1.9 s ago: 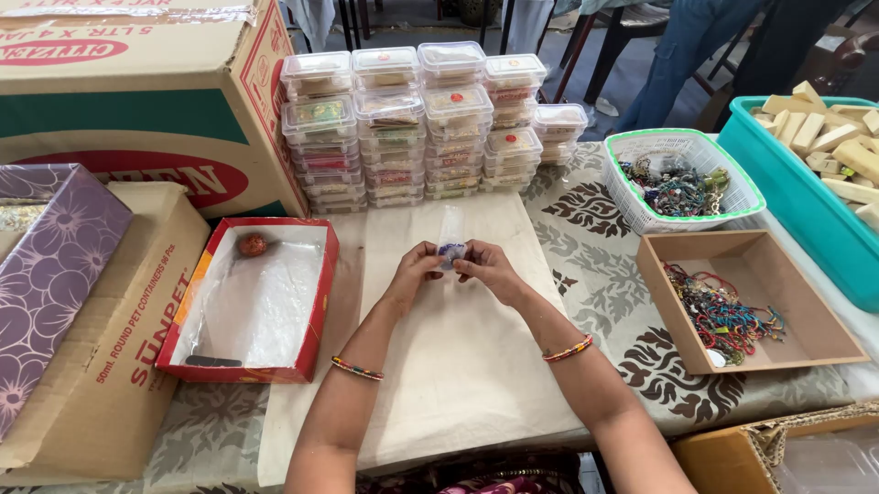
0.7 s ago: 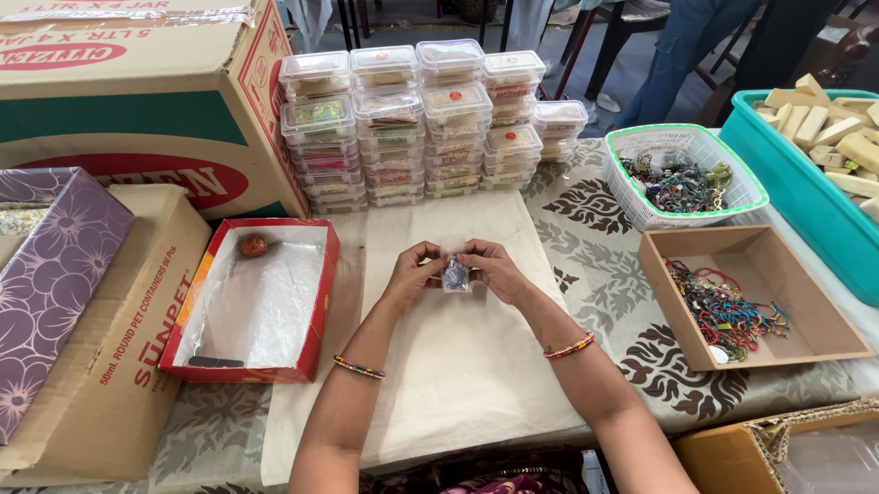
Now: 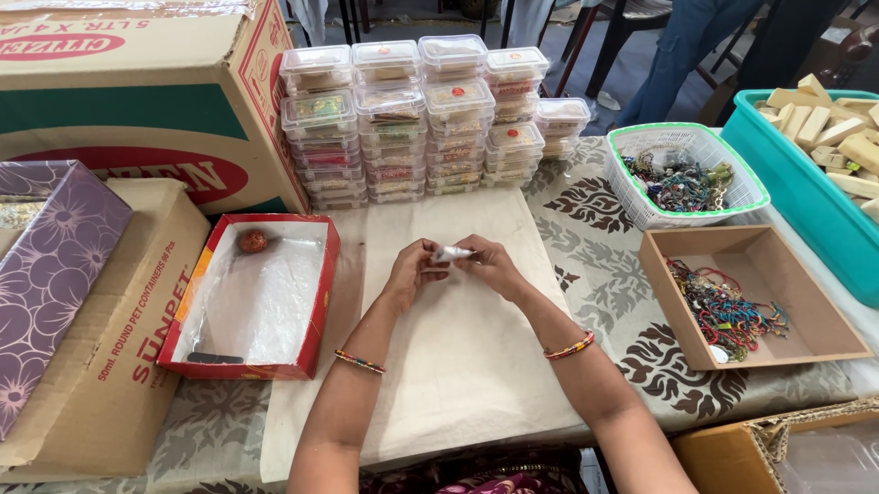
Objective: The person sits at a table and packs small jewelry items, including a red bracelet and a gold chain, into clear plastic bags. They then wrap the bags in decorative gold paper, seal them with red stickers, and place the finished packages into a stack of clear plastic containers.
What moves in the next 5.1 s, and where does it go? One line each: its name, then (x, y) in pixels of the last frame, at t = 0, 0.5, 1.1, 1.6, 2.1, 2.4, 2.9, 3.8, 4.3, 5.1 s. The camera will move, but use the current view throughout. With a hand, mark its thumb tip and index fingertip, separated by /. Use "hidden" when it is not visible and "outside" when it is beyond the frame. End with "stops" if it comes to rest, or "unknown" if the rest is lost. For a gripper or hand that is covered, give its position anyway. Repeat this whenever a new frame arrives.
small clear plastic bag with jewelry: (452, 254) (450, 255) (450, 264) (460, 260) (464, 260) (466, 261) (468, 264) (469, 245) (472, 236) hidden
gold patterned sheer pouch: hidden hidden hidden hidden hidden outside outside (279, 187) (414, 248) (412, 241)
left hand: (430, 252)/(439, 249) (449, 260)/(444, 249) (448, 264)/(442, 241) (428, 252)/(413, 204) outside outside outside (365, 210)/(381, 192) (440, 274)/(448, 262) (441, 276)/(454, 247)
right hand: (457, 263)/(451, 254) (458, 255)/(450, 247) (458, 254)/(451, 245) (459, 259)/(452, 248) (463, 254)/(456, 245) (466, 255)/(458, 247) (468, 258)/(461, 248) (468, 246)/(463, 233) (473, 242)/(475, 226) (456, 280)/(453, 275)

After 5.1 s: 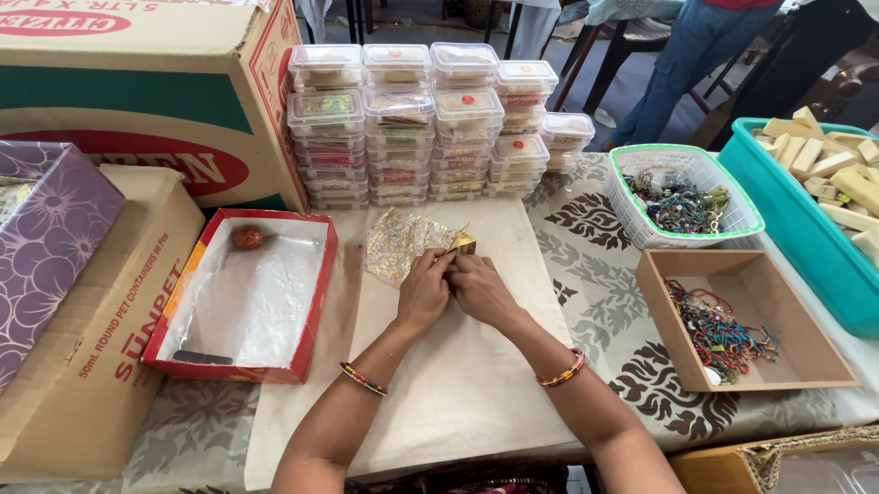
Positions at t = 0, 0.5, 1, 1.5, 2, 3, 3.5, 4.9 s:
gold patterned sheer pouch: (412, 244) (409, 242) (440, 255) (438, 258) (450, 273) (439, 233) (451, 238) (436, 268)
left hand: (439, 280)/(453, 252) (439, 271)/(454, 253) (476, 290)/(492, 275) (471, 300)/(493, 283) (394, 256)/(379, 258) (398, 248)/(396, 230) (403, 260)/(399, 250) (401, 270)/(396, 256)
right hand: (454, 285)/(451, 280) (431, 286)/(414, 262) (454, 299)/(428, 266) (453, 253)/(436, 243) (430, 266)/(420, 250) (501, 214)/(487, 207) (484, 238)/(486, 219) (472, 272)/(475, 258)

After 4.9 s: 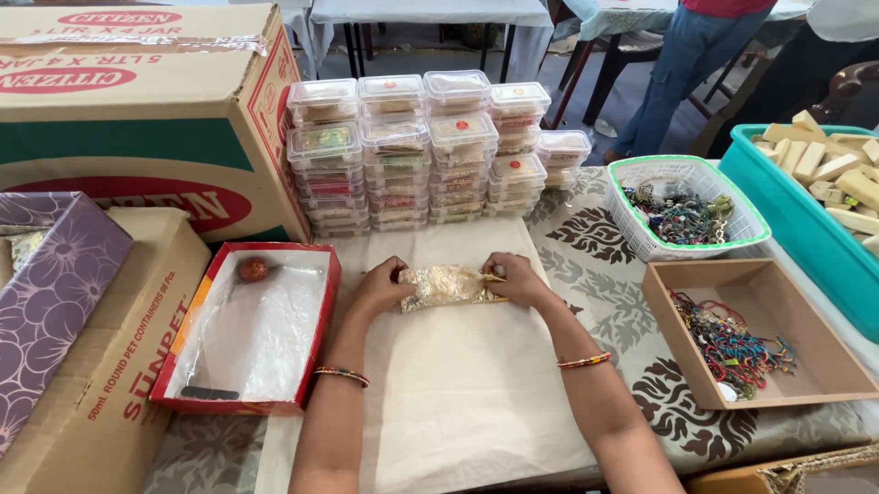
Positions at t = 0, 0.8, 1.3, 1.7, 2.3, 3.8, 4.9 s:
gold patterned sheer pouch: (448, 285) (472, 255) (446, 245) (449, 274) (445, 269) (448, 265) (446, 276)
left hand: (414, 289)/(408, 275) (452, 296)/(452, 277) (449, 283)/(444, 265) (447, 271)/(446, 261) (445, 283)/(445, 268) (445, 276)/(446, 265) (445, 275)/(443, 262)
right hand: (484, 288)/(487, 274) (522, 232)/(521, 221) (477, 254)/(463, 258) (461, 271)/(457, 268) (460, 274)/(454, 270) (462, 270)/(454, 263) (454, 269)/(448, 270)

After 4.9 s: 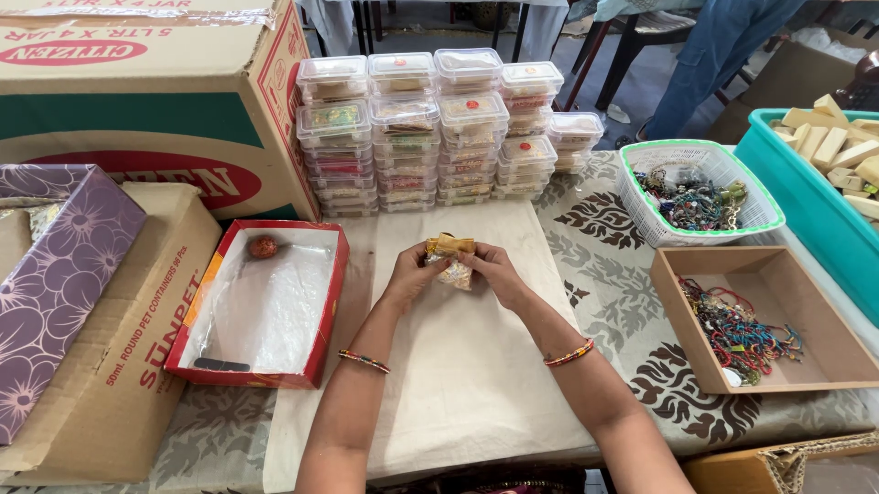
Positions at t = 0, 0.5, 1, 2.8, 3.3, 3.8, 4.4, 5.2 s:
gold patterned sheer pouch: (452, 261) (453, 271) (450, 270) (454, 260) (455, 264) (454, 261) (445, 232) (456, 278)
left hand: (450, 260)/(449, 247) (453, 268)/(451, 257) (451, 269)/(446, 259) (452, 274)/(452, 259) (449, 277)/(451, 257) (449, 269)/(447, 256) (443, 244)/(440, 225) (448, 271)/(442, 246)

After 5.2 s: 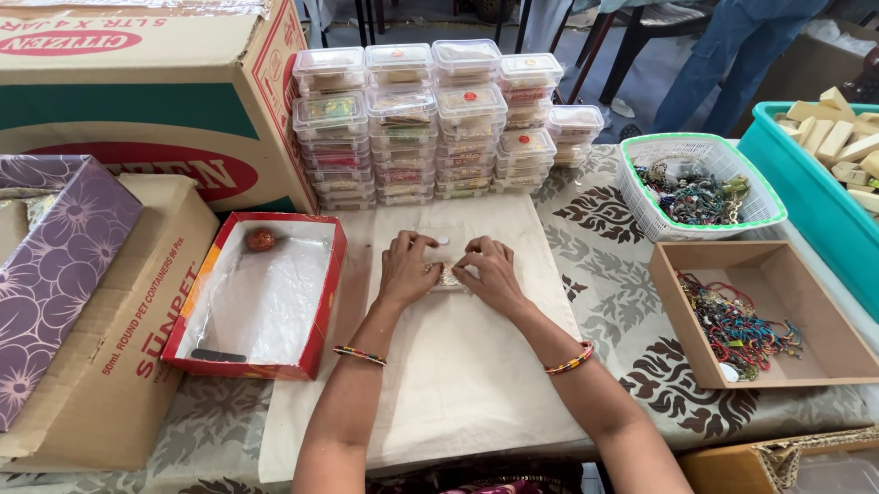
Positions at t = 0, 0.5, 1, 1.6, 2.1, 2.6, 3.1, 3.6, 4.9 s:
gold patterned sheer pouch: (446, 276) (450, 275) (451, 280) (458, 259) hidden hidden hidden hidden hidden
clear plastic container with red sticker: (445, 268) (450, 269) (452, 276) (456, 257) (544, 146) (523, 119) (527, 128) stops
left hand: (439, 269)/(432, 243) (445, 271)/(403, 208) (440, 295)/(444, 256) (442, 259)/(444, 237) (455, 271)/(433, 215) (456, 270)/(440, 215) (450, 274)/(439, 222) (446, 275)/(442, 232) (451, 274)/(447, 254)
right hand: (455, 272)/(459, 264) (459, 277)/(485, 216) (466, 304)/(461, 265) (476, 256)/(471, 237) (563, 170)/(573, 146) (548, 147)/(550, 126) (657, 191)/(654, 184) (725, 322)/(723, 288) (862, 252)/outside

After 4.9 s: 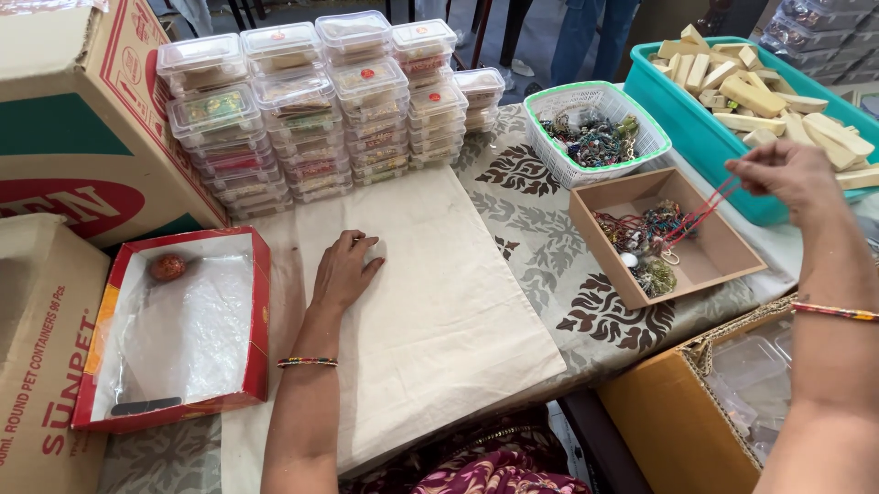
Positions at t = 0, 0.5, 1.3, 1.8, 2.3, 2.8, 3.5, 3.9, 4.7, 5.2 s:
red cord bracelet: (698, 215) (595, 68) (367, 264) (377, 263) (367, 257) (360, 238) (364, 224) (373, 231) (360, 210) (355, 215)
left hand: (381, 260)/(374, 240) (382, 259)/(377, 241) (371, 241)/(365, 244) (386, 238)/(393, 237) (343, 223)/(353, 228) (349, 225)/(347, 202) (356, 218)/(357, 195) (367, 229)/(377, 225) (364, 224)/(359, 195) (362, 225)/(355, 203)
right hand: (728, 170)/(742, 173) (615, 24)/(621, 18) (511, 253)/(504, 250) (554, 210)/(541, 178) (370, 236)/(373, 226) (369, 243)/(373, 240) (375, 226)/(379, 225) (380, 224)/(380, 219) (378, 226)/(382, 217) (377, 231)/(374, 225)

